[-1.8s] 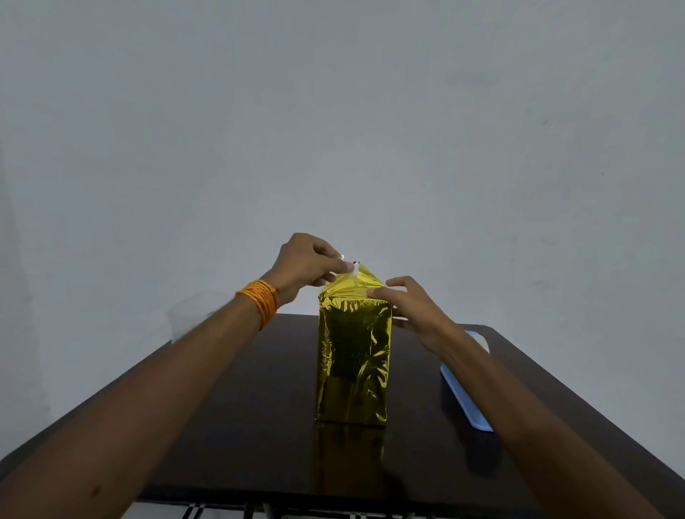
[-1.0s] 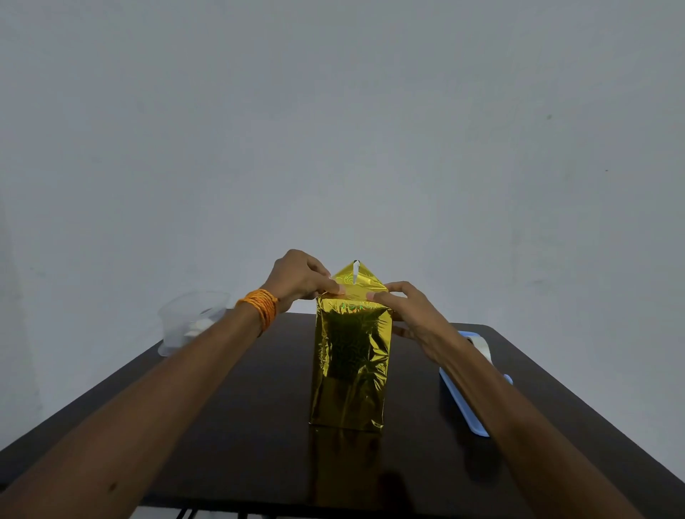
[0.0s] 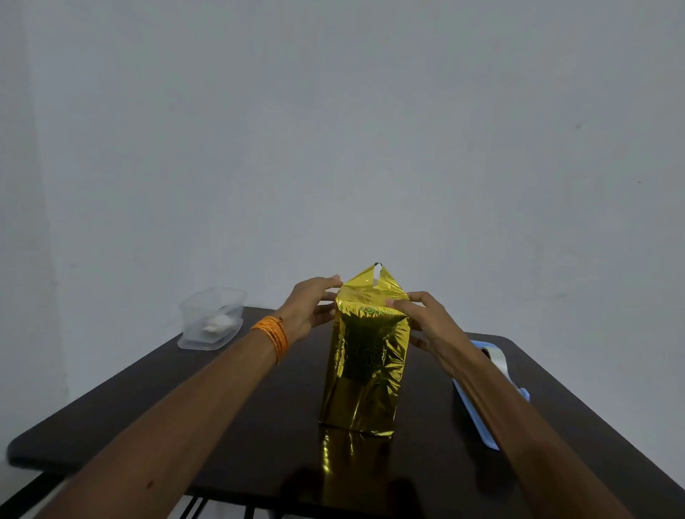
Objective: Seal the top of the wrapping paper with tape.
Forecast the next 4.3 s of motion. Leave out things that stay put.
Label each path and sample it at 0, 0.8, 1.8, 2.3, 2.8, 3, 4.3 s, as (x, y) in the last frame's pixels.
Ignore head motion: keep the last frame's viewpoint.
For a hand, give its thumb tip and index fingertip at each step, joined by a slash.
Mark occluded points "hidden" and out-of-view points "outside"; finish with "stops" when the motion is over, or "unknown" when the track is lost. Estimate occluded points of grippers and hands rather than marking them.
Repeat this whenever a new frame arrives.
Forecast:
left hand: (343, 279)/(345, 287) (343, 283)/(329, 295) (362, 297)/(363, 286) (367, 274)/(367, 284) (380, 269)/(376, 280) (377, 266)/(373, 279) (508, 406)/(492, 392)
right hand: (386, 300)/(395, 299) (346, 305)/(355, 294) (386, 318)/(388, 298) (394, 297)/(391, 296) (402, 280)/(397, 289) (405, 273)/(397, 283) (518, 377)/(521, 393)

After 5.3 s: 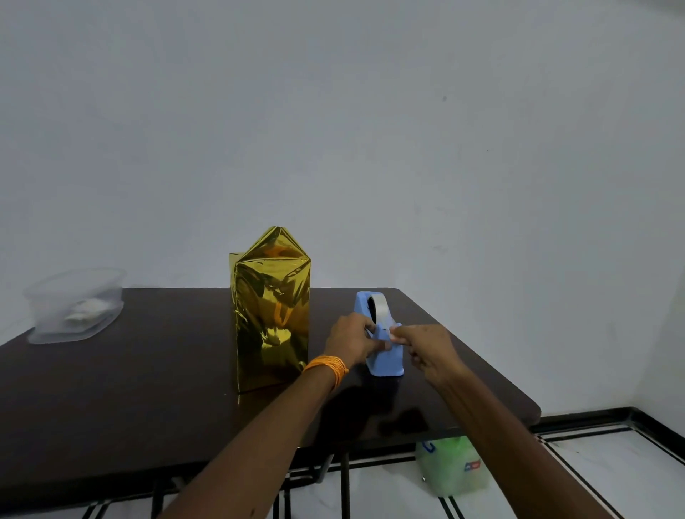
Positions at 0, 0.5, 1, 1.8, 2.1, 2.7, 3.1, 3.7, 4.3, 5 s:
left hand: (392, 345)/(373, 336) (393, 346)/(373, 336) (385, 351)/(373, 328) (288, 191)/(295, 185) (246, 221)/(248, 243) (248, 252)/(254, 245) (247, 256)/(259, 249) (241, 253)/(256, 252) (281, 269)/(278, 254) (300, 291)/(273, 260)
right hand: (393, 334)/(401, 344) (391, 338)/(393, 349) (412, 344)/(420, 348) (314, 251)/(324, 225) (268, 228)/(287, 196) (261, 245)/(280, 216) (271, 253)/(289, 228) (275, 251)/(289, 231) (275, 255)/(289, 226) (296, 225)/(300, 222)

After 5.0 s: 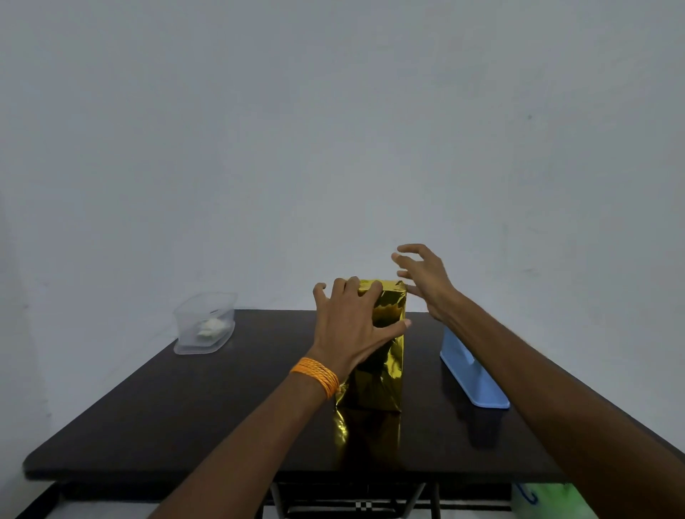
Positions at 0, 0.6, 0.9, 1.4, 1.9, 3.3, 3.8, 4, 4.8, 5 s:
gold foil wrapped box: (377, 349) (377, 350) (377, 351) (377, 351) (378, 352) (370, 349) (370, 349) (371, 348) (371, 342) (366, 340)
piece of clear tape: hidden (374, 251) (361, 243) (357, 258) (366, 267) hidden hidden hidden hidden hidden
left hand: (406, 318)/(375, 287) (407, 323)/(376, 285) (408, 325)/(377, 285) (408, 329)/(379, 285) (407, 329)/(379, 283) (369, 285)/(360, 271) (351, 282)/(354, 270) (344, 278)/(357, 290) (347, 313)/(351, 319) (342, 310)/(352, 322)
right hand: (394, 254)/(397, 251) (374, 258)/(371, 244) (365, 265)/(357, 228) (361, 277)/(350, 243) (366, 280)/(366, 250) (377, 283)/(377, 279) (374, 283)/(376, 281) (376, 283)/(377, 282) (394, 324)/(393, 312) (392, 313)/(384, 320)

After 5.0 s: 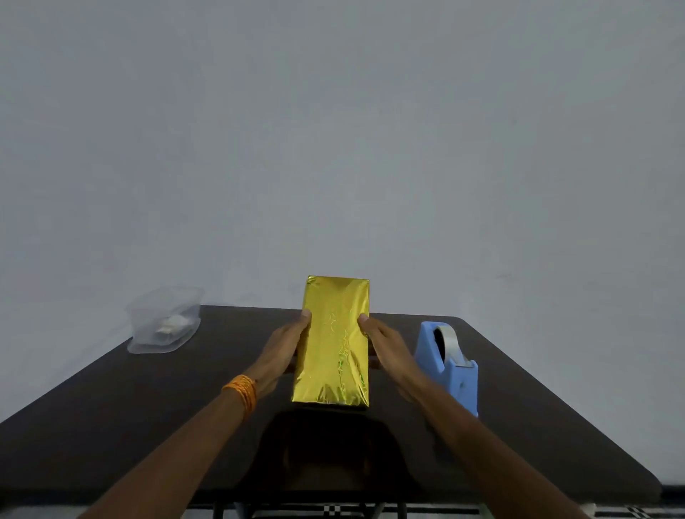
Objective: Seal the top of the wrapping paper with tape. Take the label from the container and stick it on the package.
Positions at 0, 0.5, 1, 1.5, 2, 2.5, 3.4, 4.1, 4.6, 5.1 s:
gold foil wrapped box: (333, 342) (334, 362) stops
clear plastic container: (165, 319) (165, 319) (165, 319) (165, 319) (160, 315) (161, 318) (194, 349) stops
white printed gift label: hidden hidden hidden hidden hidden hidden hidden hidden (209, 321) (266, 295)
pale yellow label backing paper: hidden hidden hidden hidden hidden hidden hidden hidden (200, 320) (260, 295)
left hand: (308, 311)/(319, 323) (306, 332)/(314, 357) (298, 326)/(302, 356) (160, 294)/(165, 309) (140, 296)/(134, 308) (145, 313)/(147, 321) (150, 325)/(162, 341) (148, 332)/(162, 339) (169, 303)/(175, 294) (249, 280)/(251, 284)
right hand: (362, 315)/(353, 322) (358, 328)/(356, 346) (354, 325)/(351, 348) (223, 287)/(230, 287) (172, 304)/(174, 310) (180, 315)/(178, 320) (203, 329)/(211, 333) (200, 344)/(205, 346) (210, 306)/(208, 309) (261, 282)/(261, 281)

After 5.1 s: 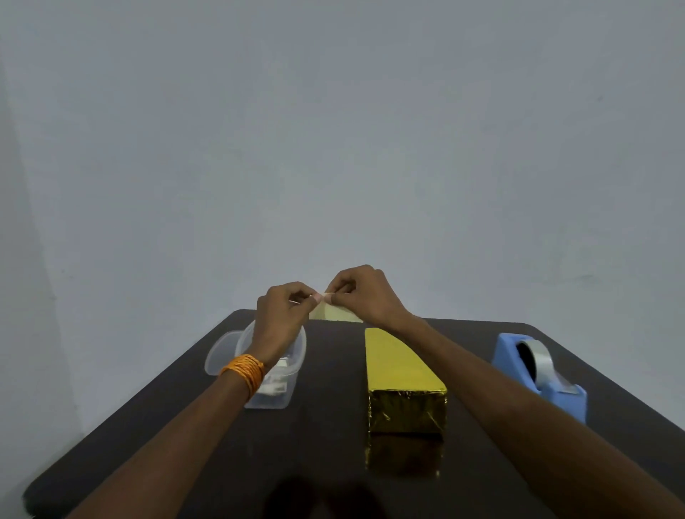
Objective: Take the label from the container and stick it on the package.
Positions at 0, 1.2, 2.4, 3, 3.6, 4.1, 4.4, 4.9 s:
white printed gift label: (334, 307) (374, 322) (400, 288) (405, 282) (398, 315) (388, 306) (409, 294) (401, 311)
pale yellow label backing paper: (335, 311) (369, 338) (319, 404) (332, 409) stops
left hand: (316, 292)/(318, 296) (380, 306)/(355, 272) (326, 386)/(321, 373) (351, 302)/(359, 326) (379, 291)/(376, 304) (366, 291)/(367, 295) (361, 290)/(363, 294) (377, 302)/(378, 304)
right hand: (328, 294)/(328, 292) (371, 301)/(372, 307) (428, 275)/(424, 278) (422, 276)/(419, 281) (424, 317)/(419, 325) (407, 325)/(407, 328) (420, 309)/(419, 313) (420, 311)/(424, 319)

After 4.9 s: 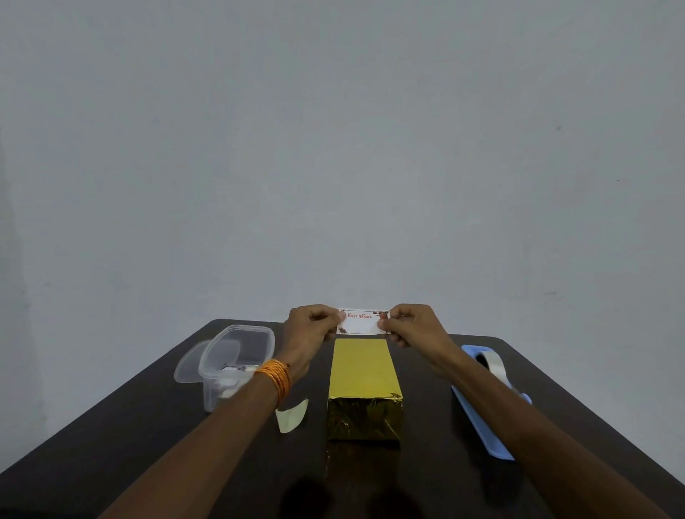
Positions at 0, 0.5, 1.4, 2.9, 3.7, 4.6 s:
white printed gift label: (363, 322) (361, 330) (360, 343) (363, 346) (363, 345) (350, 344)
left hand: (340, 313)/(342, 315) (342, 323)/(337, 319) (345, 337)/(343, 335) (343, 341)/(345, 344) (339, 343)/(343, 345) (205, 282)/(208, 288)
right hand: (381, 322)/(385, 330) (376, 330)/(380, 334) (375, 341)/(380, 339) (385, 342)/(384, 348) (389, 344)/(385, 347) (302, 288)/(305, 298)

